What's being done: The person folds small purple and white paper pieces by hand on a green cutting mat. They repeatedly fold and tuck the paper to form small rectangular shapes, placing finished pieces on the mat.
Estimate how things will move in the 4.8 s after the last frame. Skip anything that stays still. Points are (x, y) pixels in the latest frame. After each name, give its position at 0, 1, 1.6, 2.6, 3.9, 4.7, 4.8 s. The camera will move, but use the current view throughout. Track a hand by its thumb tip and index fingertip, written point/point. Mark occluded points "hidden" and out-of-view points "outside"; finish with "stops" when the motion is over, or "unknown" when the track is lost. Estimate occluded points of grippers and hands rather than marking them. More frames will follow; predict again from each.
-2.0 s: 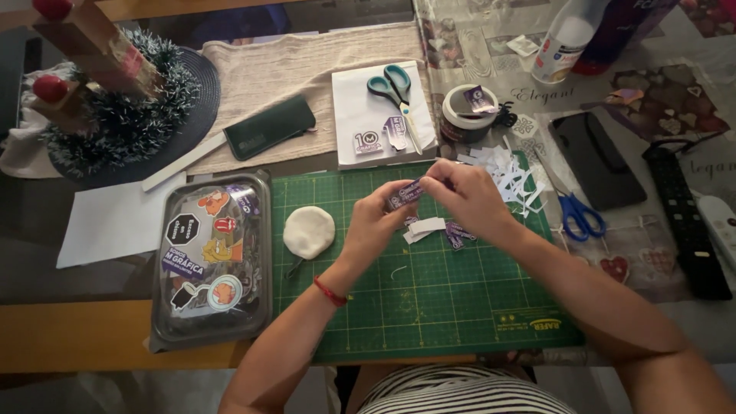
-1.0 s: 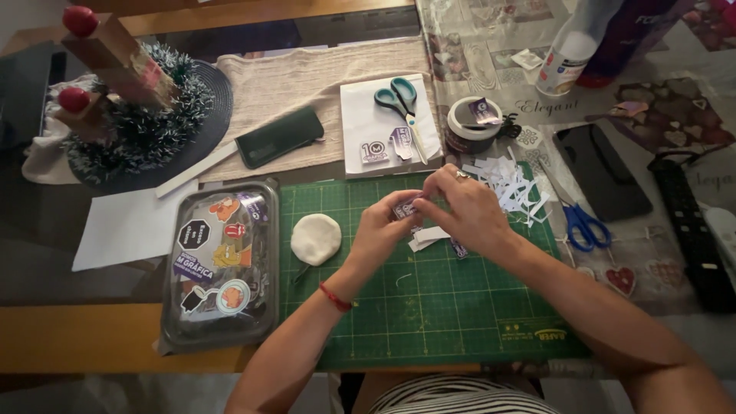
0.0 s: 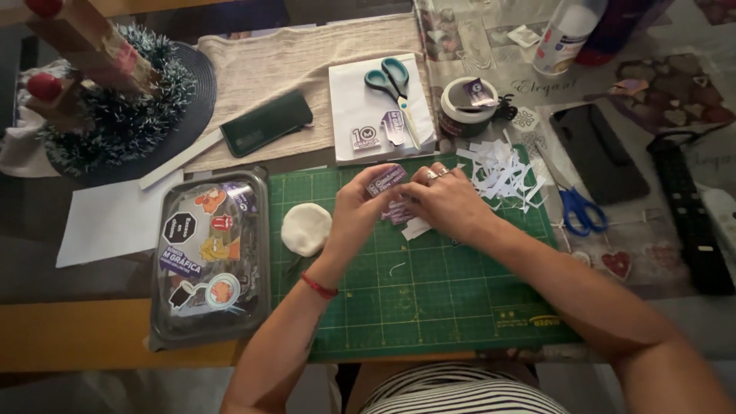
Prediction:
stack of purple stickers: (385, 179) (388, 182) (391, 184) (395, 193) stops
left hand: (402, 189)/(396, 164) (406, 192)/(400, 167) (407, 194)/(401, 168) (414, 202)/(413, 177) (410, 201)/(408, 171) stops
right hand: (406, 205)/(401, 189) (408, 202)/(400, 195) (422, 193)/(418, 188) (411, 189)/(405, 180) (428, 220)/(429, 204) (433, 190)/(432, 187) (434, 190)/(434, 190)

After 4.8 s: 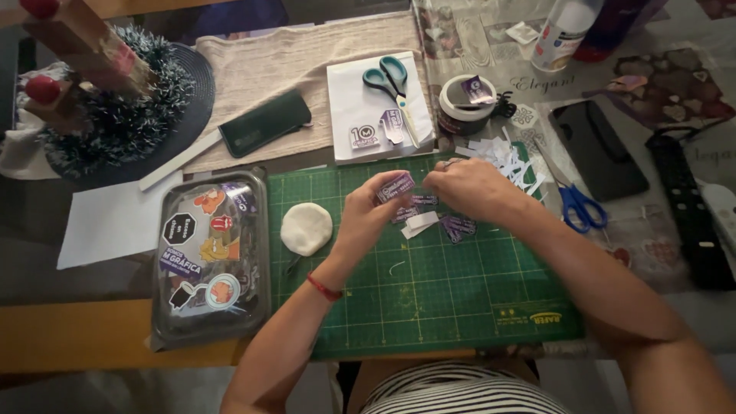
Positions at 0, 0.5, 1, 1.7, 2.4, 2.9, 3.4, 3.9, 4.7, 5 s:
left hand: (409, 200)/(407, 170) (408, 200)/(406, 170) (413, 202)/(411, 173) (417, 208)/(415, 180) (416, 210)/(414, 183) (420, 207)/(417, 182) (418, 209)/(416, 182) (410, 196)/(404, 170) stops
right hand: (434, 188)/(434, 188) (431, 194)/(424, 189) (438, 164)/(432, 147) (411, 188)/(411, 184) (403, 208)/(407, 181) (409, 194)/(407, 172) (412, 187)/(412, 174) (396, 221)/(402, 203) (404, 217)/(409, 202) (400, 224)/(403, 208)

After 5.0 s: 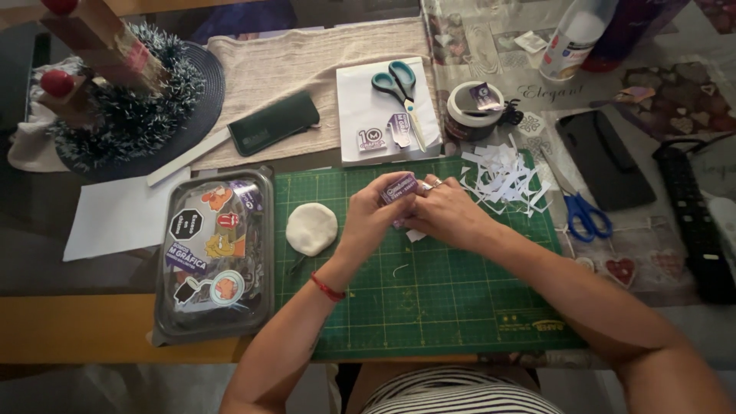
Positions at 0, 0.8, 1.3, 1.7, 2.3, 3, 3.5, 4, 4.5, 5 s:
stack of purple stickers: (398, 187) (398, 188) (401, 189) (402, 190) (404, 201) (408, 200) (407, 195) (397, 186) stops
left hand: (416, 198)/(411, 173) (418, 200)/(412, 174) (418, 203)/(413, 176) (419, 203)/(414, 177) (428, 210)/(425, 188) (429, 209)/(426, 186) (425, 211)/(426, 184) (414, 198)/(407, 171) (418, 199)/(411, 174) (419, 199)/(414, 175)
right hand: (405, 226)/(409, 211) (424, 183)/(419, 175) (437, 164)/(426, 159) (438, 159)/(432, 155) (419, 189)/(412, 184) (421, 192)/(409, 187) (419, 201)/(412, 166) (407, 217)/(410, 201) (416, 218)/(422, 207) (417, 220)/(426, 207)

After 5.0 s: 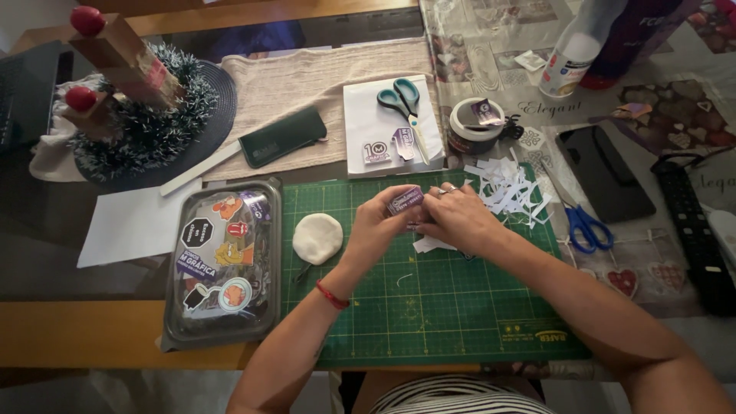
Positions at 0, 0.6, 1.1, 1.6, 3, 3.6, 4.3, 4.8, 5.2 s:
purple sticker: hidden hidden hidden (432, 191) (428, 170) (407, 192) hidden hidden hidden
right hand: (421, 232)/(430, 219) (418, 229)/(420, 218) (417, 227)/(420, 223) (424, 200)/(421, 183) (437, 171)/(434, 166) (425, 195)/(411, 186) (419, 210)/(405, 195) (418, 206)/(405, 196) (427, 198)/(425, 194)

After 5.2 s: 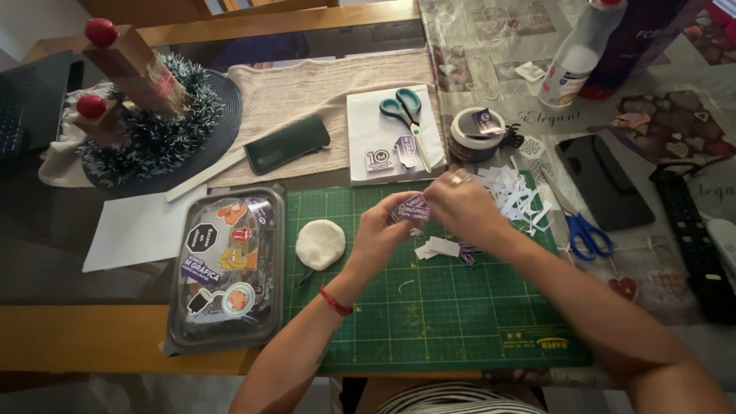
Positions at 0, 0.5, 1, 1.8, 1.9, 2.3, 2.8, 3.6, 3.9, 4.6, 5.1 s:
purple sticker: hidden hidden hidden hidden hidden hidden (436, 192) (414, 201) hidden hidden hidden
right hand: (429, 205)/(427, 201) (412, 238)/(416, 230) (412, 234)/(423, 219) (411, 233)/(420, 228) (411, 235)/(421, 231) (422, 224)/(424, 226) (440, 182)/(437, 175) (427, 202)/(415, 190) (415, 224)/(410, 196) (425, 217)/(420, 199) (418, 224)/(409, 206)

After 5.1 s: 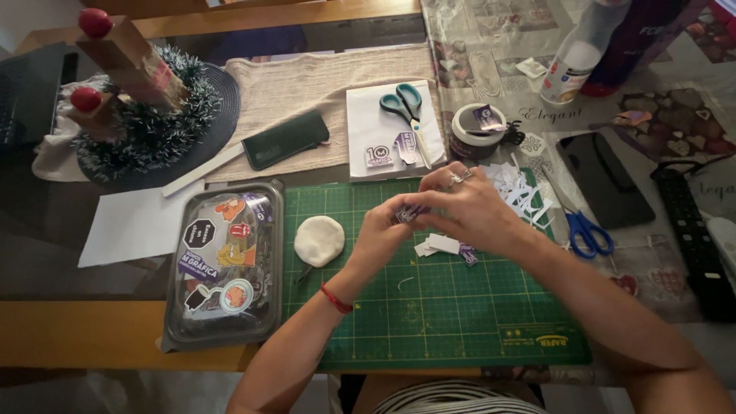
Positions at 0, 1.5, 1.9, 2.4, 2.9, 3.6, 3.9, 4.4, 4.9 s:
purple sticker: hidden hidden hidden (449, 238) (447, 238) (445, 229) (446, 227) (443, 224) (448, 201)
right hand: (417, 220)/(408, 202) (453, 255)/(456, 228) (427, 236)/(430, 225) (458, 253)/(461, 236) (455, 248)/(451, 232) (454, 225)/(450, 221) (455, 220)/(449, 217) (455, 220)/(450, 216) (460, 199)/(457, 189)

